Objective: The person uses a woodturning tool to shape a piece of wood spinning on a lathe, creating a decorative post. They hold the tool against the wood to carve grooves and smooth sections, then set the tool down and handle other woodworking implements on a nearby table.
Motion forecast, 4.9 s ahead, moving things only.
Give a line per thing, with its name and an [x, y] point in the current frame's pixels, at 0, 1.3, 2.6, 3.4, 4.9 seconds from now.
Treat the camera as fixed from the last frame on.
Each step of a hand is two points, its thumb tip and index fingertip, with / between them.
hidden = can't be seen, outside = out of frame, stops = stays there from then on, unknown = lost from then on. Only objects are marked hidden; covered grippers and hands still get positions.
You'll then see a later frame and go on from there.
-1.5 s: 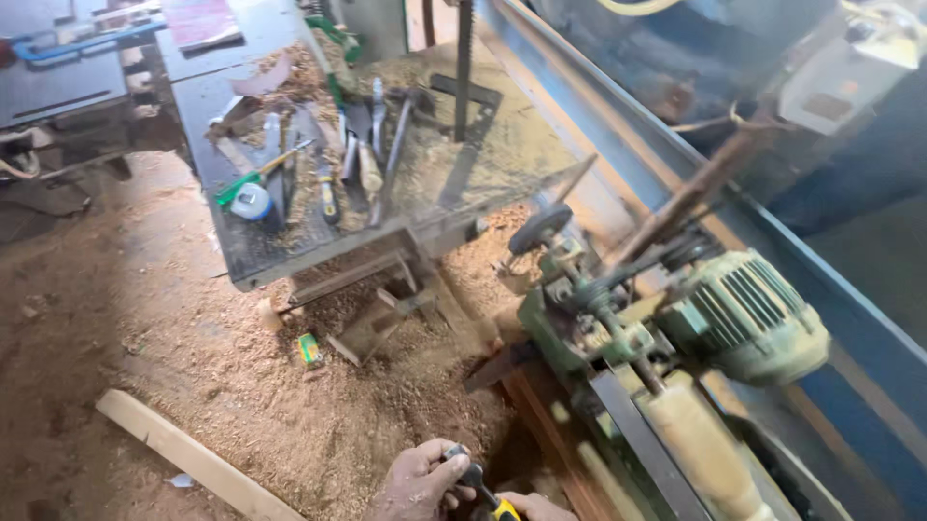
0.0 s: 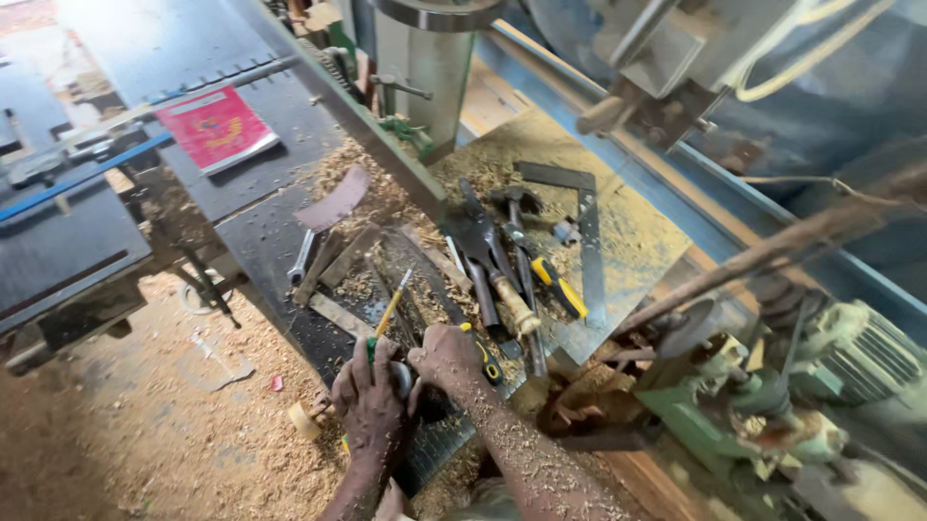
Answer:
flat dark steel turning tool: [407, 330] outside outside outside outside
left hand: [420, 379]/[383, 341] outside outside outside outside
right hand: [415, 353]/[434, 349] outside outside outside outside

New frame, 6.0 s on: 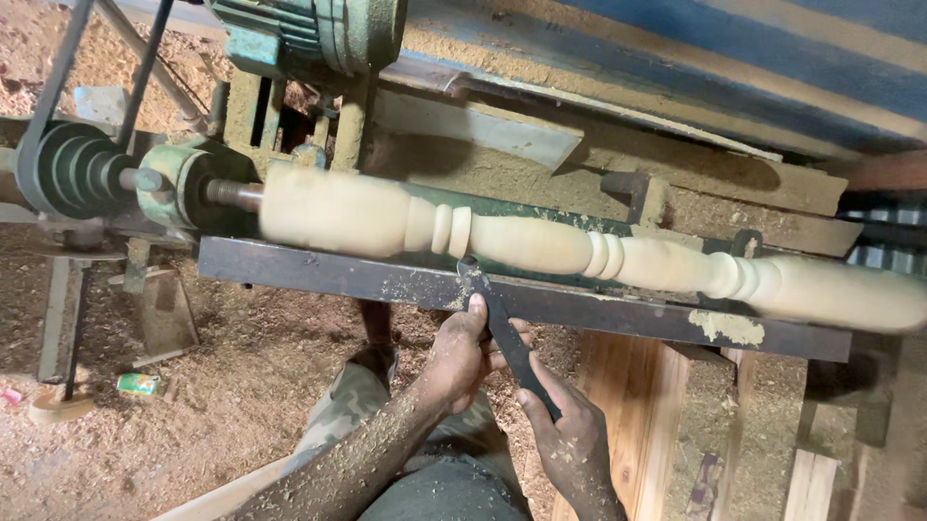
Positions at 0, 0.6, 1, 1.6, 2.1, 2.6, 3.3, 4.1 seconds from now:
flat dark steel turning tool: [510, 343] [511, 346] [509, 346] [509, 347] [513, 355] [523, 362] [525, 353] [524, 346]
left hand: [473, 296]/[510, 313] [478, 300]/[513, 319] [476, 300]/[511, 318] [472, 302]/[507, 323] [483, 306]/[517, 333] [502, 309]/[528, 338] [497, 307]/[529, 334] [490, 303]/[525, 320]
right hand: [523, 394]/[536, 354] [522, 399]/[537, 362] [522, 398]/[537, 362] [518, 401]/[533, 362] [518, 412]/[538, 375] [521, 418]/[546, 384] [529, 407]/[550, 374] [536, 398]/[551, 363]

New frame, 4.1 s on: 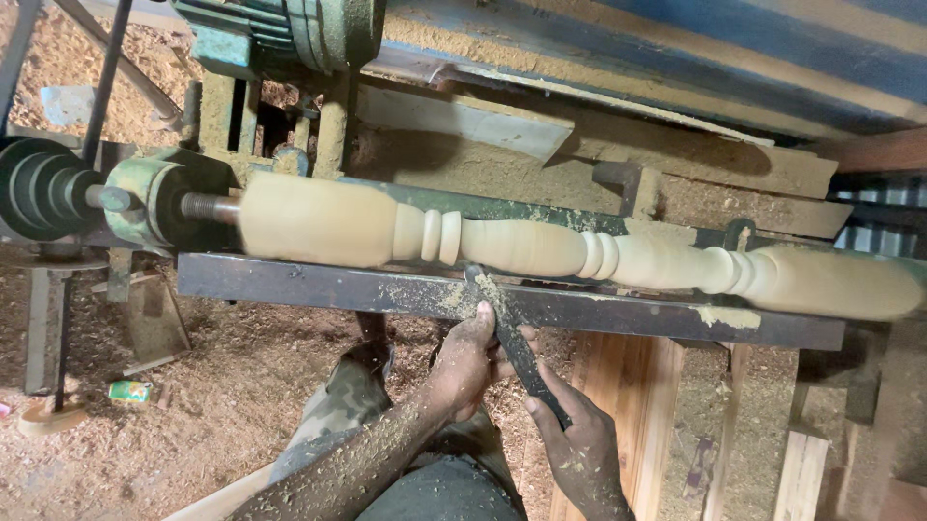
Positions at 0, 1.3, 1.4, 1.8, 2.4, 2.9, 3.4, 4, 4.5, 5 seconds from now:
flat dark steel turning tool: [516, 347] [519, 341] [519, 340] [525, 338] [536, 334] [613, 431] [667, 382] [652, 378] [649, 373] [644, 371]
left hand: [480, 305]/[516, 321] [478, 303]/[517, 316] [478, 302]/[518, 316] [480, 300]/[522, 316] [476, 304]/[519, 328] [613, 379]/[607, 366] [667, 371]/[678, 333] [662, 364]/[677, 330] stops
right hand: [529, 400]/[543, 363] [538, 388]/[546, 350] [539, 387]/[548, 348] [545, 384]/[552, 344] [561, 387]/[564, 341] [588, 462]/[585, 457] [650, 422]/[634, 401] [623, 421]/[622, 395] [612, 418]/[619, 393] [603, 413]/[613, 387]

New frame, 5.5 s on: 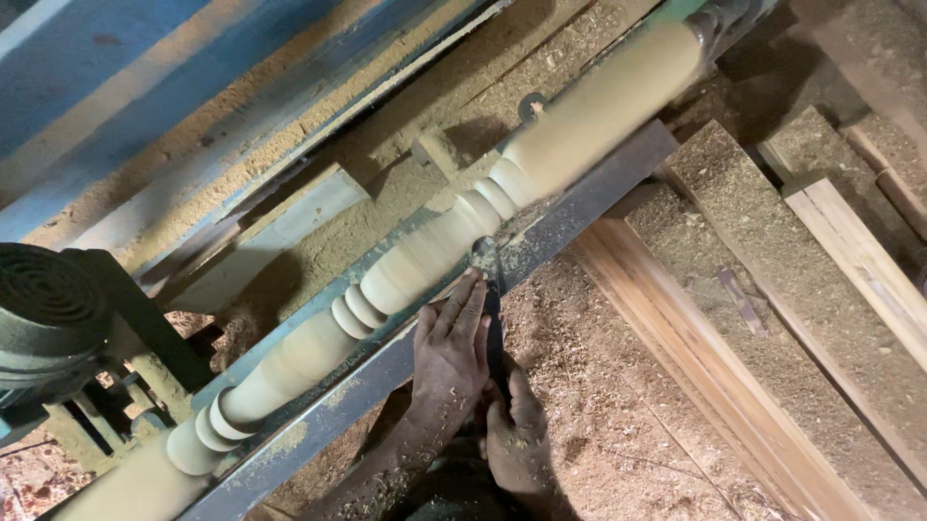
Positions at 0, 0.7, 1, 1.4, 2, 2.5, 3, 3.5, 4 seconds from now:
flat dark steel turning tool: [492, 330] [491, 330] [490, 330] [493, 331] [503, 329] [510, 329] [517, 329] [526, 327] [542, 324]
left hand: [485, 321]/[477, 281] [480, 325]/[479, 284] [478, 323]/[479, 285] [480, 326]/[483, 285] [494, 323]/[492, 282] [501, 327]/[492, 282] [506, 327]/[498, 278] [516, 323]/[505, 277] [527, 315]/[503, 273]
right hand: [493, 406]/[503, 354] [478, 409]/[483, 350] [470, 388]/[477, 344] [485, 410]/[489, 353] [503, 401]/[509, 356] [511, 394]/[530, 329] [518, 388]/[535, 331] [526, 380]/[542, 325] [549, 365]/[552, 310]

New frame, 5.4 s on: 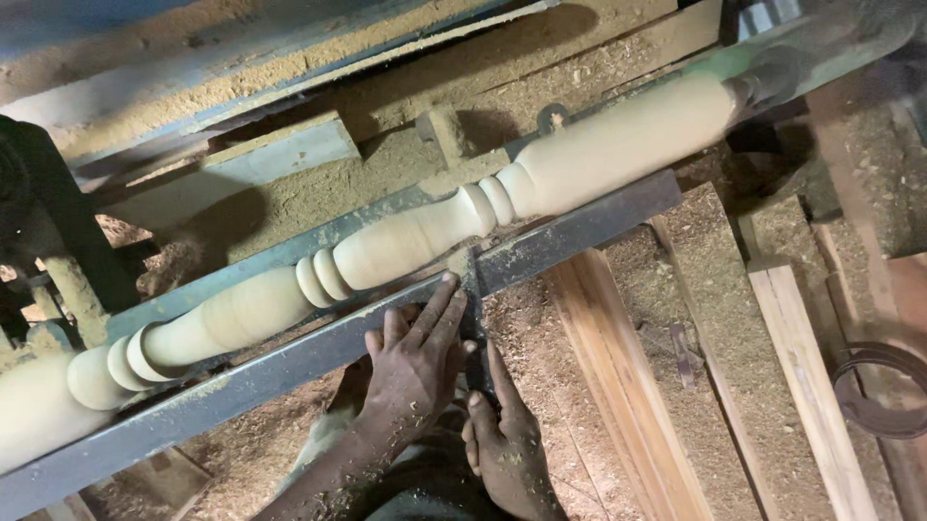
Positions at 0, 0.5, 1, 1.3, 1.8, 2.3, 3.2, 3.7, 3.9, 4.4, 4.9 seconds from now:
flat dark steel turning tool: [477, 352] [471, 344] [463, 343] [459, 346] [460, 346] [465, 342] [481, 348] [507, 350] [517, 345] [523, 343] [498, 353]
left hand: [459, 351]/[458, 295] [461, 351]/[458, 290] [455, 346]/[454, 291] [451, 346]/[454, 290] [446, 349]/[460, 291] [455, 343]/[462, 290] [474, 341]/[462, 284] [491, 332]/[466, 287] [501, 331]/[469, 288] [502, 339]/[463, 296] [467, 309]/[487, 319]
right hand: [471, 397]/[493, 341] [463, 401]/[488, 344] [446, 407]/[475, 347] [458, 394]/[466, 339] [477, 393]/[470, 336] [441, 398]/[470, 340] [483, 396]/[499, 336] [510, 379]/[510, 319] [521, 371]/[516, 314] [530, 368]/[524, 311] [509, 390]/[504, 329]

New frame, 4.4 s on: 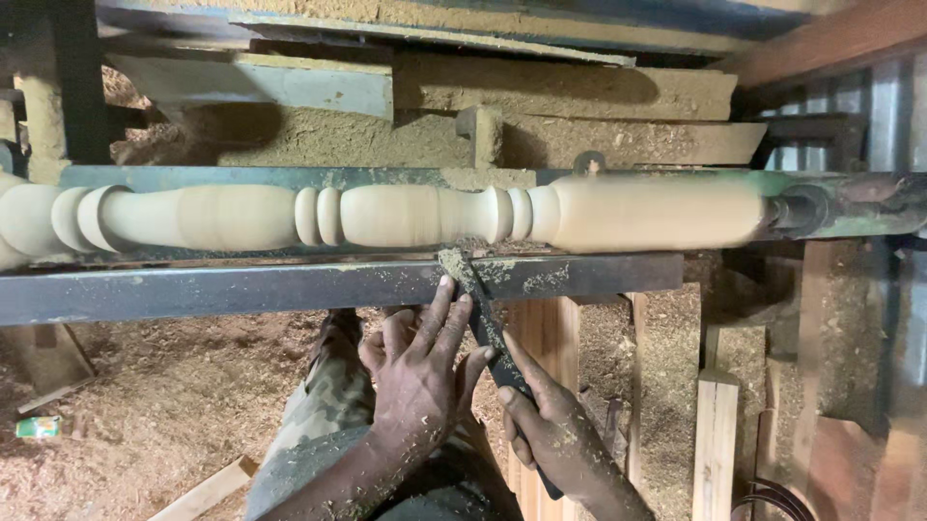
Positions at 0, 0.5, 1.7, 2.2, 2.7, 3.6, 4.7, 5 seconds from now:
flat dark steel turning tool: [501, 366] [471, 367] [459, 363] [454, 356] [454, 350] [448, 342] [306, 356] [225, 316]
left hand: [483, 355]/[459, 300] [458, 314]/[472, 330] [458, 299]/[478, 322] [458, 297]/[475, 325] [460, 294]/[477, 329] [456, 311]/[456, 331] [164, 347]/[213, 351] [179, 284]/[232, 300]
right hand: [499, 394]/[510, 335] [470, 407]/[484, 345] [446, 405]/[476, 349] [432, 397]/[462, 351] [425, 402]/[453, 348] [416, 391]/[453, 354] [326, 411]/[337, 347] [237, 375]/[253, 316]

